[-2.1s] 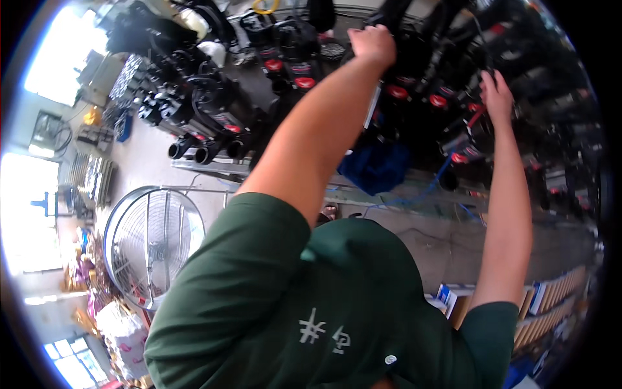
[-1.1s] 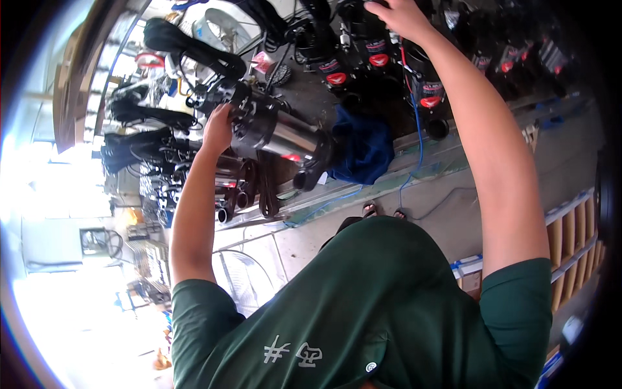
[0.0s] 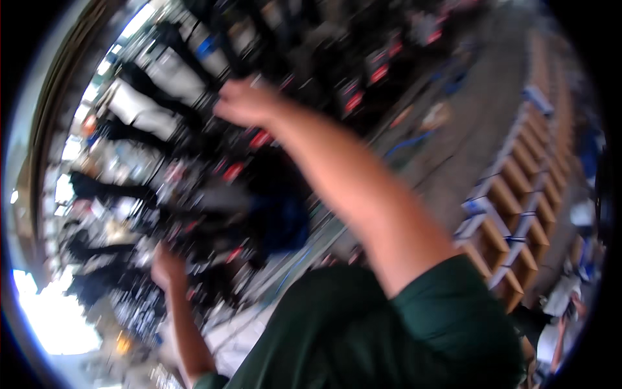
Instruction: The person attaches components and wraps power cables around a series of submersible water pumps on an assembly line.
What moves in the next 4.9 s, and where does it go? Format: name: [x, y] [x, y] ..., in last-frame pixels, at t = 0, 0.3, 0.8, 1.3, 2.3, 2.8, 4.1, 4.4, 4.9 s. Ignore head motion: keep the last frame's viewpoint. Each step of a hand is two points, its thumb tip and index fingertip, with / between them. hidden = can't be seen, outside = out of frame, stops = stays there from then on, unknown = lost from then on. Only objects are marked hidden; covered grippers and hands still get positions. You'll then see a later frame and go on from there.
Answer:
steel and black submersible pump: [204, 248] [218, 232] [218, 236] stops
blue cloth: [280, 222] [280, 222] [280, 222] [280, 222] [280, 222] [280, 222] [203, 281] [229, 268] [225, 269]
test socket with red and blue wires: [253, 102] [246, 95] [239, 99] [249, 94] [246, 92] [245, 95] [254, 84] [252, 85] [240, 110]
black power cord with plug: hidden [224, 87] [217, 94] [228, 90] [223, 88] [222, 89] [233, 74] [233, 73] [217, 107]
left hand: [170, 253]/[165, 246] [188, 224]/[177, 217] [181, 226]/[175, 225] [259, 246]/[255, 237] [268, 248]/[264, 240] [304, 238]/[295, 226] [203, 281]/[201, 282] [241, 274]/[236, 272] [213, 256]/[210, 253]
right hand: [219, 109]/[227, 103] [229, 99]/[240, 92] [225, 104]/[236, 96] [232, 100]/[242, 88] [232, 98]/[236, 94] [231, 98]/[233, 99] [241, 78]/[245, 87] [240, 82]/[243, 87] [239, 120]/[232, 106]

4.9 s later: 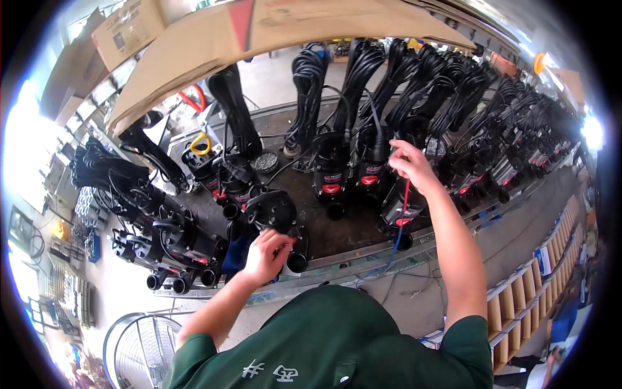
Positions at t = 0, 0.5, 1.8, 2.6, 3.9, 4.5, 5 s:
test socket with red and blue wires: [397, 156] [422, 169] [376, 136] [379, 137] [380, 139] [372, 144] [369, 137]
black power cord with plug: [381, 138] [422, 105] hidden hidden hidden hidden hidden
black power cord with plug: hidden hidden [357, 127] [367, 124] [371, 128] [362, 131] [360, 125]
left hand: [288, 247]/[288, 242] [417, 110]/[420, 102] [386, 124]/[384, 138] [405, 125]/[409, 122] [409, 119]/[408, 119] [396, 130]/[397, 132] [364, 162]/[364, 158]
right hand: [393, 162]/[389, 147] [437, 161]/[435, 160] [400, 130]/[402, 123] [414, 134]/[411, 137] [411, 139]/[407, 138] [402, 140]/[400, 143] [399, 136]/[394, 124]

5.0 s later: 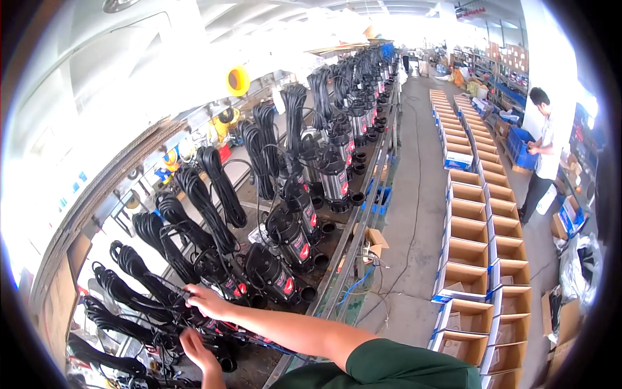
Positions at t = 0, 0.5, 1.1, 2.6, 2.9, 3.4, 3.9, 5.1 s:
test socket with red and blue wires: [194, 298] [196, 303] [199, 304] [198, 303] [201, 303] [202, 317] [202, 317] [207, 313]
black power cord with plug: [183, 293] [184, 299] [186, 298] [187, 299] [189, 298] [191, 308] [191, 308] hidden
left hand: [193, 333]/[193, 328] [229, 363]/[222, 357] [231, 360]/[226, 357] [229, 358]/[226, 356] [230, 358]/[226, 355] [234, 359]/[227, 355] stops
right hand: [189, 299]/[182, 291] [185, 306]/[189, 297] [189, 306]/[190, 295] [189, 306]/[191, 297] [190, 305]/[191, 298] [289, 289]/[290, 277] [280, 294]/[280, 285] [206, 322]/[199, 314]

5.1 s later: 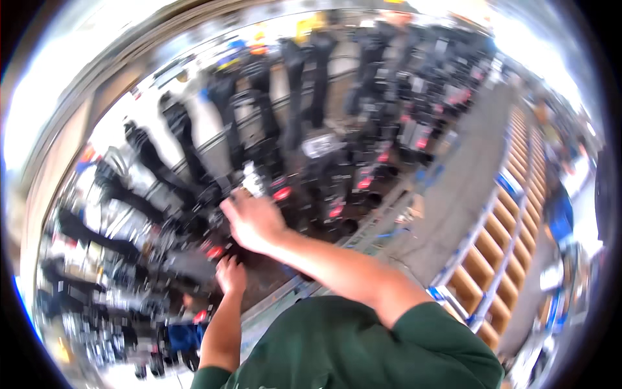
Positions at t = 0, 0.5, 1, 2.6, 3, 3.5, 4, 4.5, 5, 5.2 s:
steel and black submersible pump: [199, 238] [199, 238] [199, 238] [213, 254] [224, 269] [217, 261] [214, 247] [226, 265] [208, 292] [192, 279]
test socket with red and blue wires: [236, 206] [258, 195] [281, 177] [240, 174] [247, 172] [258, 172] [261, 169] [274, 168] [277, 173] [279, 173]
black power cord with plug: hidden [251, 178] [270, 162] [229, 162] [235, 161] [242, 160] [248, 159] [264, 150] [265, 156] [269, 157]
left hand: [240, 264]/[234, 256] [245, 263]/[242, 257] [239, 262]/[239, 262] [182, 247]/[181, 235] [229, 275]/[221, 264] [194, 218]/[189, 210] [180, 200]/[176, 197] [225, 211]/[223, 203] [222, 271]/[220, 260] [180, 249]/[178, 243]
right hand: [239, 219]/[236, 207] [232, 206]/[245, 197] [245, 188]/[254, 187] [232, 185]/[239, 173] [237, 185]/[245, 178] [237, 184]/[244, 189] [237, 186]/[244, 178] [253, 173]/[250, 173] [252, 175]/[251, 179] [254, 175]/[255, 183]

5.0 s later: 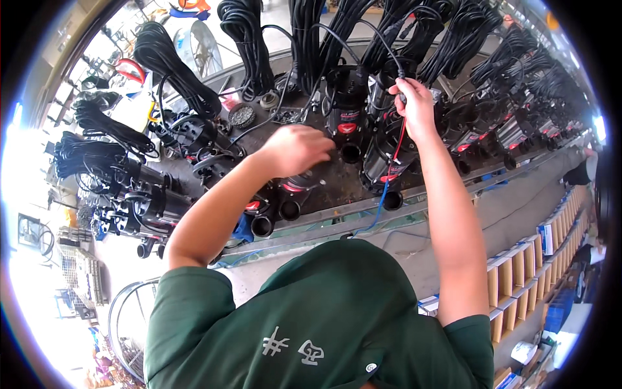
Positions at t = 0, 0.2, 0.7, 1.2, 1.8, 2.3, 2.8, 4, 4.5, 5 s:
steel and black submersible pump: [296, 173] [280, 154] [281, 136] stops
test socket with red and blue wires: [403, 94] [404, 95] [404, 96] [400, 95] [385, 90] [398, 94] [424, 101] [428, 95] [428, 96] [420, 90]
black power cord with plug: [401, 74] [403, 75] [400, 76] [395, 73] [383, 75] [395, 81] hidden hidden hidden hidden
left hand: [324, 156]/[327, 145] [280, 118]/[279, 112] [329, 153]/[329, 141] [331, 189]/[329, 186] [312, 172]/[310, 171] [385, 97]/[387, 83] [423, 33]/[425, 19] [415, 66]/[413, 59] [424, 66]/[418, 66] [427, 60]/[417, 62]
right hand: [399, 80]/[393, 83] [400, 81]/[395, 89] [400, 83]/[392, 87] [393, 82]/[390, 90] [373, 81]/[373, 93] [393, 96]/[392, 86] [422, 108]/[416, 88] [424, 95]/[417, 88] [425, 88]/[421, 97] [419, 88]/[415, 81]

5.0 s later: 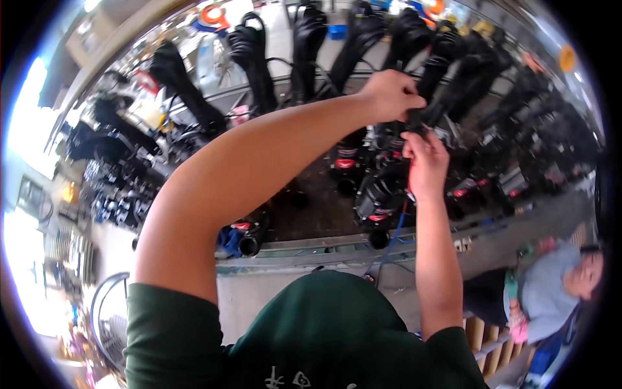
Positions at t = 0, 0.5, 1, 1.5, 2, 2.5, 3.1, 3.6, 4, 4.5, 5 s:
steel and black submersible pump: [348, 151] [348, 151] [348, 151] [348, 151] [348, 151] [348, 151] [342, 143] [334, 167] [346, 178] [354, 189] [324, 185]
steel and black submersible pump: [381, 196] [381, 196] [381, 196] [381, 196] [396, 201] [403, 190] stops
test socket with red and blue wires: [416, 136] [418, 139] [420, 130] [431, 132] [439, 131] [442, 131] [439, 127] stops
black power cord with plug: [414, 117] [413, 120] [412, 116] [422, 117] [432, 118] [434, 117] [431, 113] stops
left hand: [426, 106]/[417, 107] [416, 110]/[411, 109] [410, 115]/[411, 111] [395, 165]/[394, 152] [426, 189]/[426, 177] [375, 172]/[375, 167] [351, 189]/[350, 188] [356, 211]/[352, 209] [365, 214]/[369, 207] [355, 164]/[351, 154] [314, 142]/[310, 132]
right hand: [414, 135]/[413, 127] [415, 133]/[408, 133] [413, 130]/[410, 130] [423, 127]/[422, 123] [429, 125]/[431, 132] stops

